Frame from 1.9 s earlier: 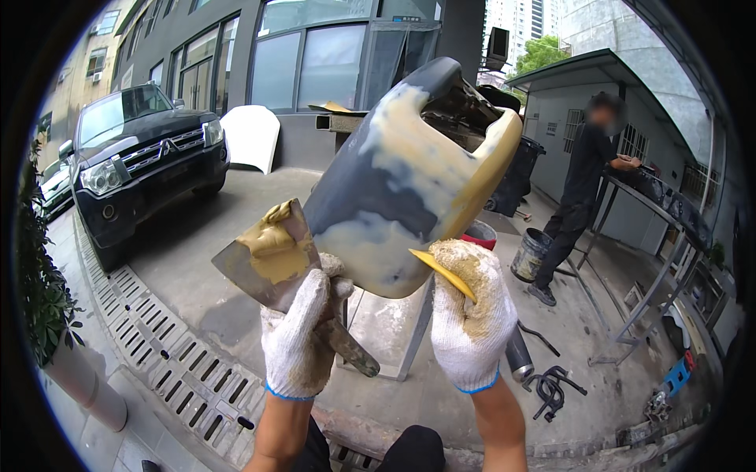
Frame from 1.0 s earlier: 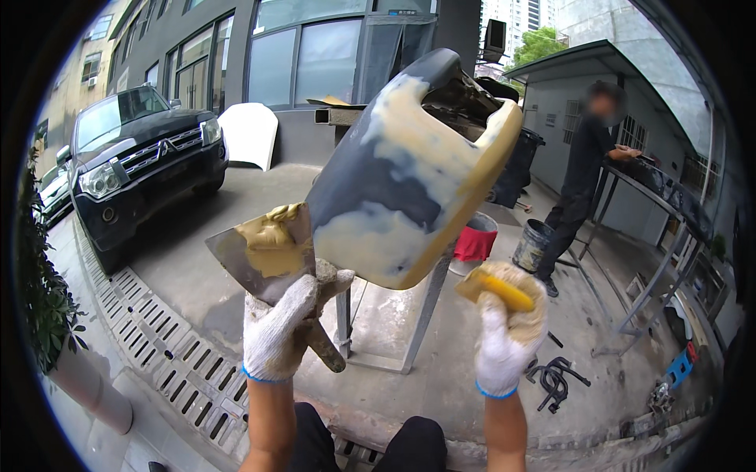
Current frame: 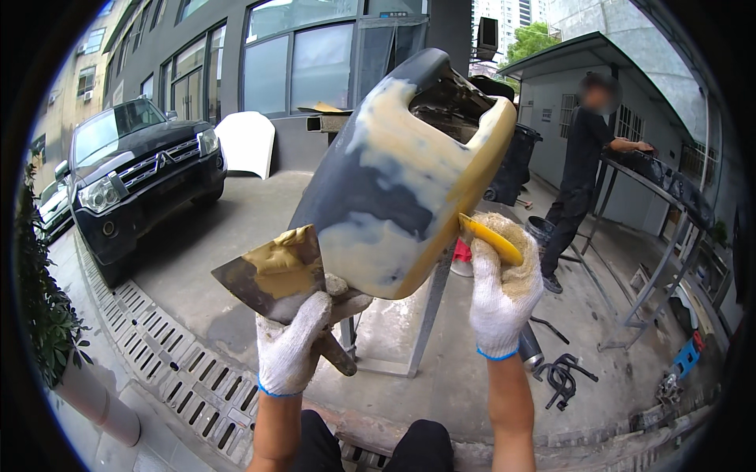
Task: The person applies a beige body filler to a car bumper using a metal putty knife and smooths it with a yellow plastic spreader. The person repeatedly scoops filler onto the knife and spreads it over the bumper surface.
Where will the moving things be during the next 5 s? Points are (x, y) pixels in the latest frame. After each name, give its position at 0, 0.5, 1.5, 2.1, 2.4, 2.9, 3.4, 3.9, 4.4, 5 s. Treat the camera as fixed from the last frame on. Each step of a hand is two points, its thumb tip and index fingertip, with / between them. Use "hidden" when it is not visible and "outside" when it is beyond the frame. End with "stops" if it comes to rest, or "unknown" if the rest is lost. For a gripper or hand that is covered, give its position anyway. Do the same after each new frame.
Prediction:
yellow plastic spreader: (490, 240) (476, 256) (445, 291) (469, 282) (465, 275) (460, 270) (469, 320) (459, 284) (447, 292) (459, 313)
left hand: (319, 295)/(335, 279) (321, 294)/(335, 280) (322, 295)/(333, 281) (315, 293)/(328, 278) (321, 296)/(328, 279) (318, 298)/(331, 281) (320, 290)/(336, 282) (320, 297)/(333, 282) (322, 294)/(334, 282) (316, 295)/(318, 269)
right hand: (473, 246)/(488, 221) (461, 259)/(474, 238) (450, 288)/(453, 276) (472, 281)/(489, 259) (466, 270)/(480, 250) (451, 269)/(469, 250) (463, 323)/(488, 301) (451, 285)/(471, 266) (433, 292)/(448, 275) (452, 315)/(469, 299)

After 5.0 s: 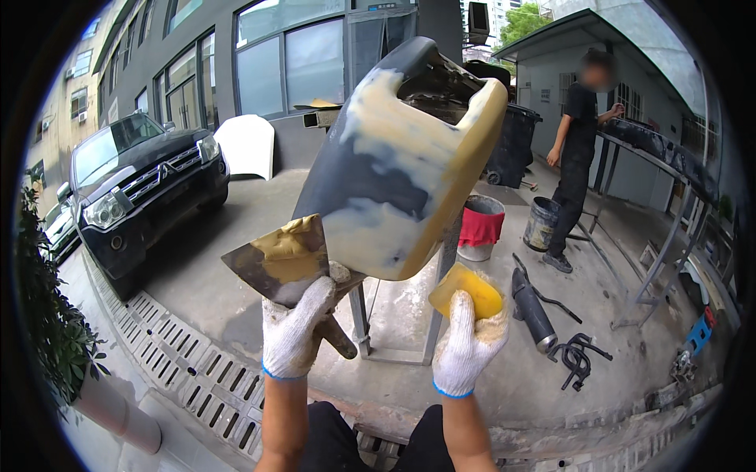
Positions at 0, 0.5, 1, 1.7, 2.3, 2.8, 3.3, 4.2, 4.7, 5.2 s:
metal putty knife: (287, 267) (283, 268) (292, 269) (306, 269) (308, 283) (291, 394) (338, 388) (405, 402) (403, 400) (397, 397)
yellow plastic spreader: (465, 293) (455, 275) (459, 264) (452, 276) (431, 336) (442, 391) (410, 398) (436, 393) (424, 392) (419, 390)
left hand: (323, 283)/(323, 259) (323, 289)/(325, 271) (330, 284)/(330, 261) (344, 283)/(342, 270) (337, 301)/(343, 279) (310, 393)/(319, 392) (359, 397)/(366, 395) (413, 420)/(406, 407) (408, 418)/(388, 395) (401, 416)/(387, 396)
right hand: (458, 295)/(474, 278) (446, 277)/(460, 260) (451, 264)/(465, 245) (447, 272)/(461, 255) (420, 337)/(446, 314) (445, 391)/(448, 372) (414, 399)/(413, 381) (428, 401)/(435, 382) (416, 399)/(422, 384) (412, 398)/(417, 380)

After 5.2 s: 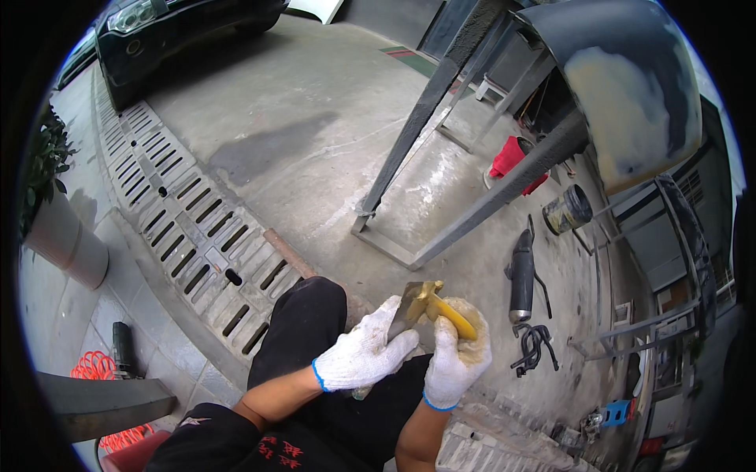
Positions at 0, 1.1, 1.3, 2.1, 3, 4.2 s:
metal putty knife: (412, 309) (412, 309) (411, 311) (410, 321) (438, 202) (434, 75)
yellow plastic spreader: (452, 316) (444, 319) (442, 319) (451, 335) (604, 261) (657, 174)
left hand: (412, 337)/(397, 300) (413, 338)/(399, 305) (413, 336)/(406, 307) (417, 352)/(410, 321) (487, 251)/(493, 197) (495, 136)/(477, 106)
right hand: (440, 322)/(456, 303) (433, 323)/(446, 307) (432, 325)/(442, 310) (440, 339)/(448, 320) (610, 267)/(616, 245) (656, 171)/(660, 161)

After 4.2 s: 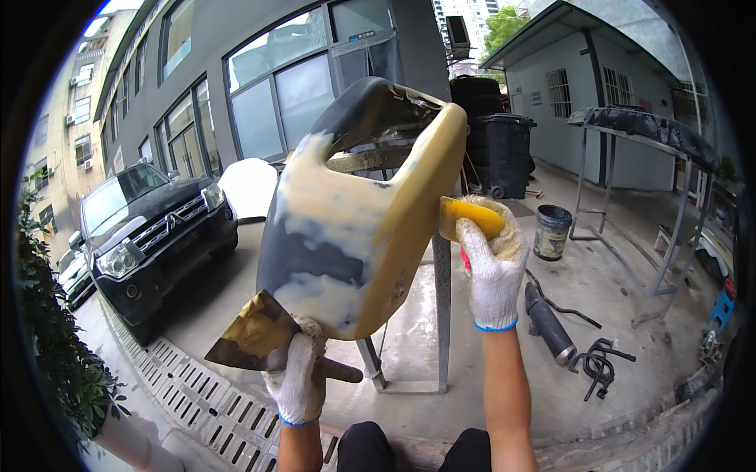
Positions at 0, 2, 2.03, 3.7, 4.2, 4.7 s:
yellow plastic spreader: (470, 219) (439, 275) (439, 275) (429, 296) (430, 297) (490, 274)
right hand: (463, 222)/(465, 205) (427, 275)/(434, 258) (426, 276)/(433, 260) (414, 299)/(423, 282) (415, 300)/(424, 283) (489, 278)/(492, 249)

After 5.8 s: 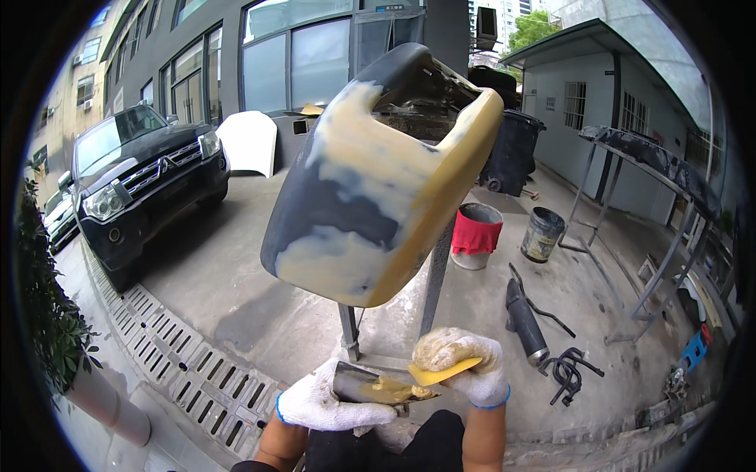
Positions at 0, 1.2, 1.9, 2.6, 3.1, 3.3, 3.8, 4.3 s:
metal putty knife: (376, 388) (382, 415) (371, 416) (421, 434) (276, 408) (287, 405) (294, 402) (302, 399)
yellow plastic spreader: (443, 371) (439, 382) (441, 380) (427, 386) (459, 299) (456, 285) (446, 279) (441, 298)
left hand: (393, 416)/(398, 387) (387, 444)/(387, 432) (378, 442)/(375, 433) (414, 463)/(412, 467) (301, 437)/(307, 416) (316, 433)/(322, 417) (316, 432)/(319, 403) (320, 428)/(324, 400)
right hand: (437, 384)/(441, 356) (432, 400)/(430, 372) (455, 383)/(445, 362) (433, 400)/(416, 391) (460, 298)/(465, 278) (453, 290)/(460, 273) (436, 285)/(448, 266) (444, 301)/(451, 285)

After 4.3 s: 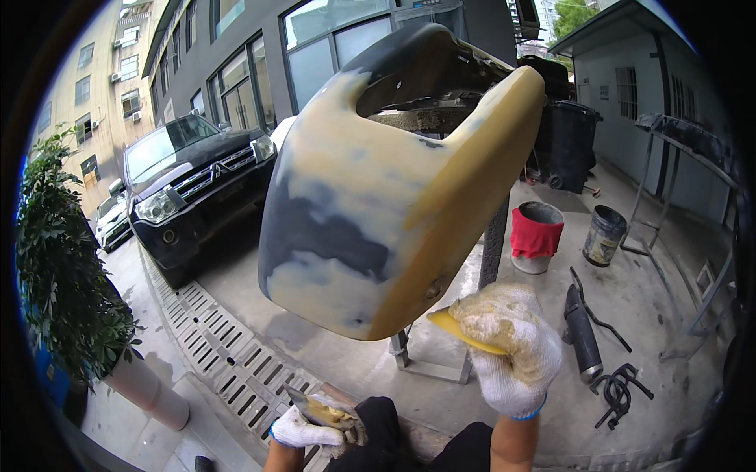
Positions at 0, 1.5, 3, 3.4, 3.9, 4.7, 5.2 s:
metal putty knife: (323, 412) (367, 397) (353, 402) (346, 392) (366, 395) (356, 389) (367, 390)
yellow plastic spreader: (463, 332) (493, 406) (432, 436) (458, 434) (439, 426) (399, 445) (438, 422)
left hand: (336, 442)/(346, 414) (388, 421)/(392, 420) (387, 433)/(384, 409) (384, 414)/(378, 402) (402, 431)/(398, 405) (379, 391)/(377, 381) (384, 414)/(392, 412)
right hand: (469, 334)/(475, 318) (481, 414)/(494, 394) (423, 440)/(426, 428) (456, 438)/(472, 408) (441, 428)/(443, 406) (399, 442)/(403, 426) (429, 427)/(434, 414)

